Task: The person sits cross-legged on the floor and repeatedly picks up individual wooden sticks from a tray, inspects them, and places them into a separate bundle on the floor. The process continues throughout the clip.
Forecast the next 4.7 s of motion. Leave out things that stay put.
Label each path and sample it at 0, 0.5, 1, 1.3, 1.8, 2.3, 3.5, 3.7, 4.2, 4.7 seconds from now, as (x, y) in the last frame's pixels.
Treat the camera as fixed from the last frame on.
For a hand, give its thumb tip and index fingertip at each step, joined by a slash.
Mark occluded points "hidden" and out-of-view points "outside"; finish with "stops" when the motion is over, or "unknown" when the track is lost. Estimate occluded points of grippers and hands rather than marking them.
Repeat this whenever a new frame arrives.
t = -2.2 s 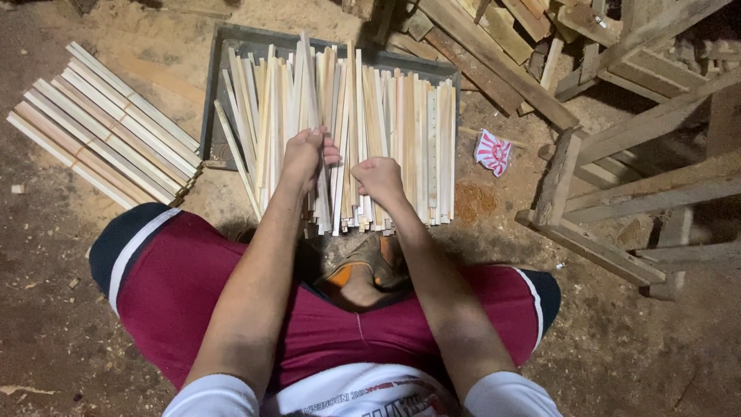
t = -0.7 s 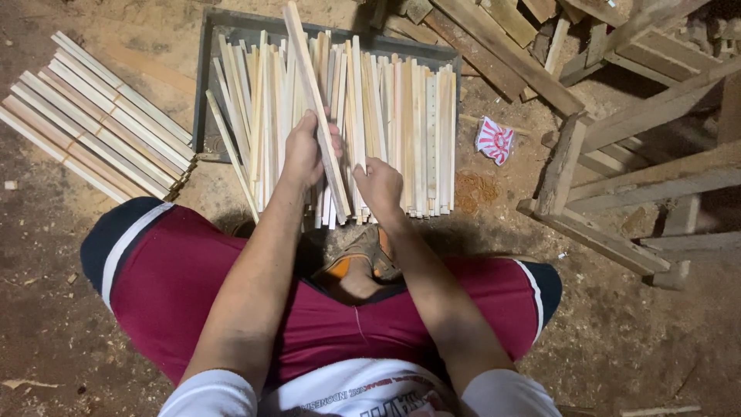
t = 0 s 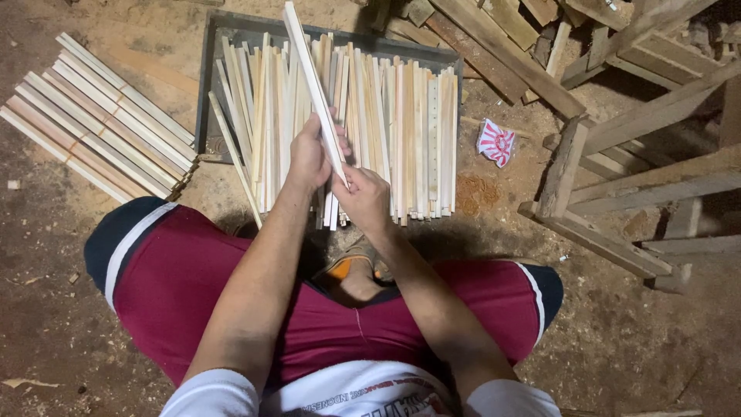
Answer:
bundle of pale wooden sticks: (318, 102) (318, 112) (327, 113) (325, 113) (325, 107) (322, 99) (296, 105) (286, 110) (318, 89) (368, 105)
left hand: (315, 112)/(336, 109) (334, 114)/(333, 115) (337, 115)/(339, 121) (338, 113)/(340, 120) (339, 113)/(341, 123) (341, 114)/(340, 121) (273, 46)/(262, 41) (244, 23)/(226, 11) (332, 80)/(332, 90) (377, 100)/(377, 105)
right hand: (336, 178)/(340, 169) (353, 168)/(355, 163) (381, 174)/(390, 174) (372, 165)/(377, 162) (340, 177)/(347, 162) (335, 188)/(345, 160) (339, 196)/(339, 178) (330, 201)/(332, 183) (334, 189)/(340, 183) (358, 184)/(368, 195)

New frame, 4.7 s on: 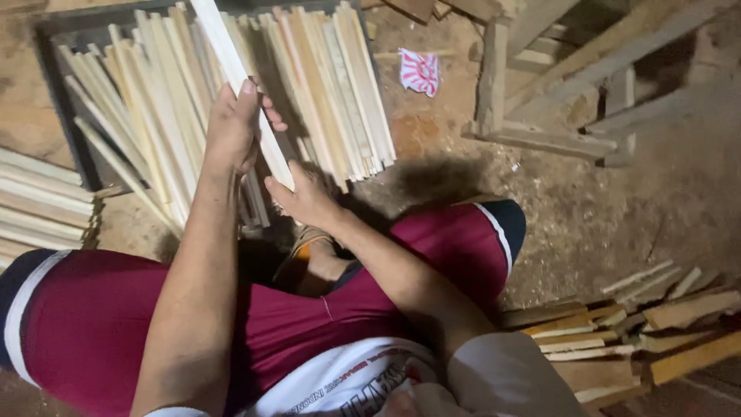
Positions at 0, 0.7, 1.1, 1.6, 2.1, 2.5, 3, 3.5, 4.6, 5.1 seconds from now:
bundle of pale wooden sticks: (243, 90) (330, 111) (333, 115) (321, 129) (237, 148) (222, 157) (189, 153) (188, 157) (156, 122) (140, 101)
thin rubber band: hidden hidden (415, 125) (354, 84) (265, 132) (255, 136) (207, 167) (233, 132) hidden hidden
left hand: (249, 82)/(255, 87) (326, 96)/(333, 111) (328, 105)/(334, 117) (324, 105)/(331, 112) (249, 119)/(268, 136) (253, 150)/(259, 170) (192, 108)/(221, 125) (238, 141)/(237, 153) (153, 99)/(177, 100) (190, 112)/(210, 123)
right hand: (269, 181)/(287, 188) (399, 131)/(397, 127) (406, 131)/(404, 135) (362, 98)/(362, 95) (286, 100)/(274, 108) (293, 29)/(281, 46) (244, 159)/(236, 164) (315, 67)/(283, 82) (224, 204)/(228, 177) (228, 195)/(231, 191)

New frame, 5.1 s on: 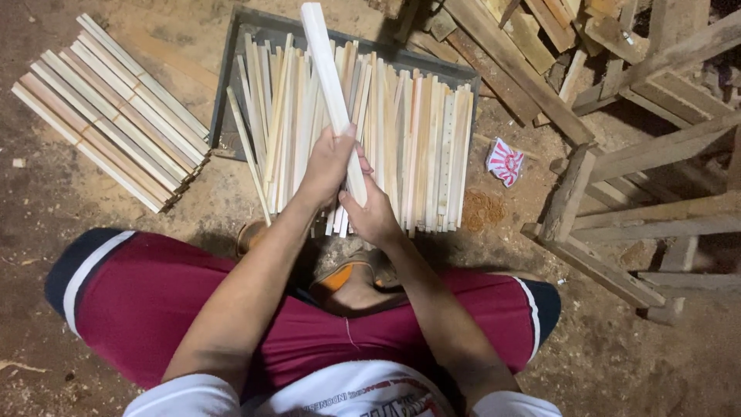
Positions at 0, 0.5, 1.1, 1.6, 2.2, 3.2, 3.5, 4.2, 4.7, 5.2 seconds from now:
bundle of pale wooden sticks: (336, 107) (311, 112) (258, 109) (177, 112) (135, 103) (130, 109) stops
thin rubber band: hidden hidden hidden (175, 111) (136, 104) (129, 109) stops
left hand: (354, 126)/(358, 139) (327, 109)/(325, 112) (248, 98)/(275, 116) (206, 133)/(191, 133) (174, 147)/(173, 142) (175, 148)/(171, 143) (207, 112)/(207, 106) (345, 145)/(347, 141) (354, 145)/(353, 143) (364, 143)/(364, 144)
right hand: (338, 198)/(339, 196) (332, 201)/(333, 191) (299, 200)/(308, 174) (226, 185)/(233, 176) (188, 152)/(200, 153) (180, 158)/(188, 148) (214, 141)/(219, 130) (354, 173)/(358, 173) (364, 178)/(366, 175) (387, 180)/(392, 178)

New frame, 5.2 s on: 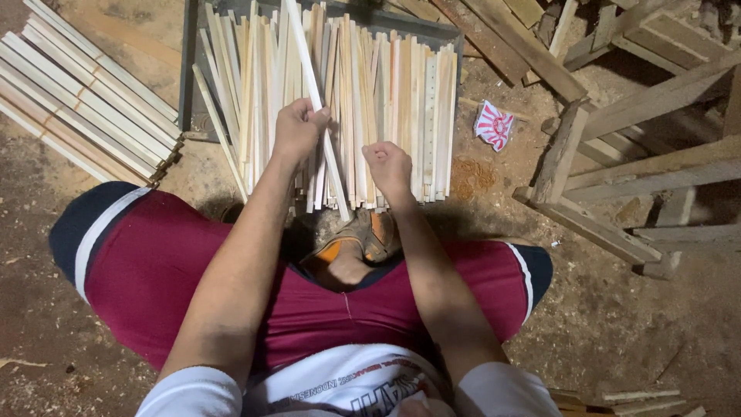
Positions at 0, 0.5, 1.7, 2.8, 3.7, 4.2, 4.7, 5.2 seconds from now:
bundle of pale wooden sticks: (317, 110) (318, 109) (310, 104) (308, 94) (315, 103) (308, 96) (289, 74) (362, 75)
left hand: (329, 110)/(329, 111) (330, 111)/(331, 112) (324, 103)/(321, 102) (321, 97)/(321, 97) (325, 99)/(326, 103) (316, 94)/(315, 93) (317, 67)/(312, 71) (399, 90)/(372, 99)
right hand: (362, 150)/(368, 148) (368, 152)/(373, 150) (354, 160)/(366, 155) (333, 164)/(340, 161) (371, 148)/(377, 144) (335, 156)/(341, 147) (319, 174)/(327, 155) (336, 149)/(330, 132)

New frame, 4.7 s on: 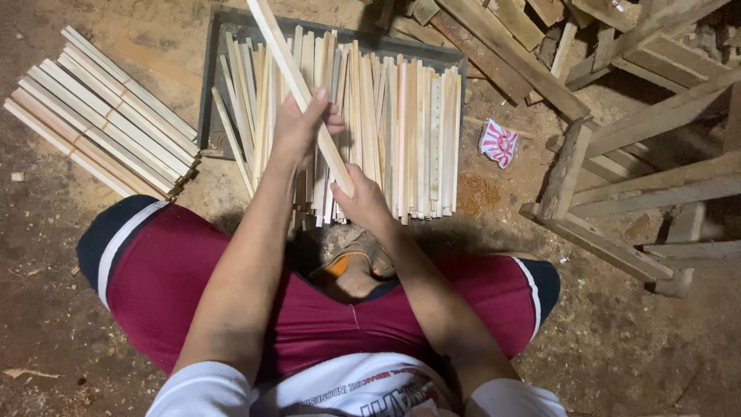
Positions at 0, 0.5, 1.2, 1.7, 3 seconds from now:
bundle of pale wooden sticks: (301, 95) (368, 96) (326, 126) (272, 66) (364, 130)
left hand: (327, 88)/(322, 92) (404, 109)/(378, 117) (334, 113)/(336, 133) (312, 56)/(301, 62) (359, 91)/(375, 117)
right hand: (327, 188)/(335, 170) (344, 165)/(338, 149) (555, 6)/outside (489, 49)/(436, 12) (387, 172)/(386, 167)

